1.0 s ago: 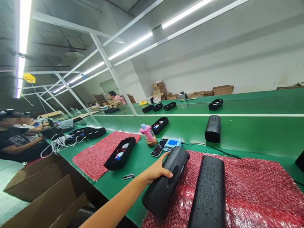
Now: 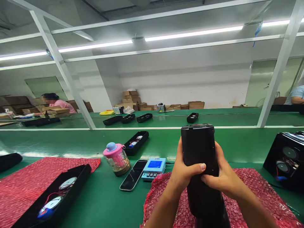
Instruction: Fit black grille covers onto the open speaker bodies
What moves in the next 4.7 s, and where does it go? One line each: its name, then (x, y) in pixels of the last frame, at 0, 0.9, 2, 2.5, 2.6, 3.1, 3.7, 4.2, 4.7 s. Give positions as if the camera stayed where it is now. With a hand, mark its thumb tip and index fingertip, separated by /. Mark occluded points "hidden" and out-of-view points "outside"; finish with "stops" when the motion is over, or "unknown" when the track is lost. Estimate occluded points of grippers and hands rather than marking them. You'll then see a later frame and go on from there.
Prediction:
closed black speaker with grille cover: (201, 170) (197, 171) (196, 174) stops
left hand: (206, 166)/(187, 136) (204, 172)/(184, 135) (205, 180)/(178, 137) (202, 183)/(177, 139) (203, 181)/(178, 138) (204, 180)/(179, 139) stops
right hand: (202, 174)/(209, 140) (196, 179)/(209, 142) (198, 197)/(209, 144) (196, 203)/(205, 148) (197, 202)/(205, 148) (199, 200)/(206, 146) (198, 199)/(207, 145) stops

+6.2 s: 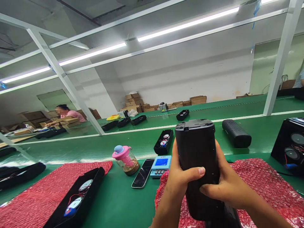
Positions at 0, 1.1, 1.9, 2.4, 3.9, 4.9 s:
closed black speaker with grille cover: (199, 169) (198, 169) (199, 168) (200, 166) (190, 121) (176, 129)
left hand: (206, 169)/(185, 133) (204, 169)/(183, 134) (205, 169)/(184, 135) (209, 171)/(186, 135) (197, 136)/(160, 120) (172, 135)/(165, 128)
right hand: (203, 188)/(210, 139) (202, 186)/(210, 139) (203, 186)/(210, 138) (205, 185)/(211, 137) (269, 152)/(262, 121) (234, 140)/(230, 129)

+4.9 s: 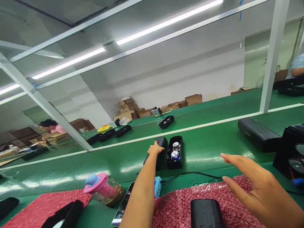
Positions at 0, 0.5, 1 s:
closed black speaker with grille cover: (159, 151) (153, 155) hidden
open black speaker body with drivers: (175, 152) (176, 154) (197, 172)
left hand: (163, 149)/(155, 141) (187, 141)/(184, 142) (181, 141)/(179, 145)
right hand: (228, 177)/(222, 158) (223, 176)/(213, 162) (246, 209)/(222, 183)

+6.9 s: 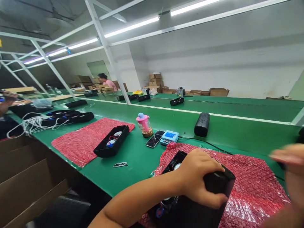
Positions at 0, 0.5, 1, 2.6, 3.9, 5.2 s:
closed black speaker with grille cover: (207, 203) (191, 178) (230, 145) (249, 137) (271, 143) (259, 144)
left hand: (229, 199)/(229, 175) (199, 149)/(192, 131) (234, 158)/(226, 115) (252, 147)/(237, 106) (276, 167)/(238, 111) (262, 162)/(243, 110)

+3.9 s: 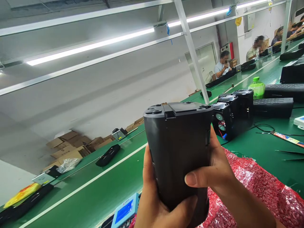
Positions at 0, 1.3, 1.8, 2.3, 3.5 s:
left hand: (195, 185)/(151, 145) (189, 184)/(158, 136) (189, 184)/(157, 137) (189, 185)/(157, 137) (189, 183)/(151, 140)
right hand: (185, 183)/(194, 118) (177, 160)/(186, 122) (177, 161)/(188, 121) (175, 160)/(187, 120) (179, 173)/(184, 122)

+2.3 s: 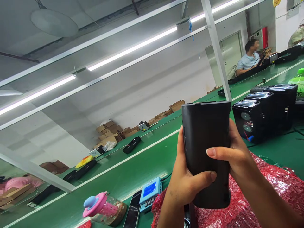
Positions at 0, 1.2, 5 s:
open black speaker body with drivers: (189, 217) (189, 217) outside
right hand: (206, 148)/(214, 115) (208, 161)/(210, 116) outside

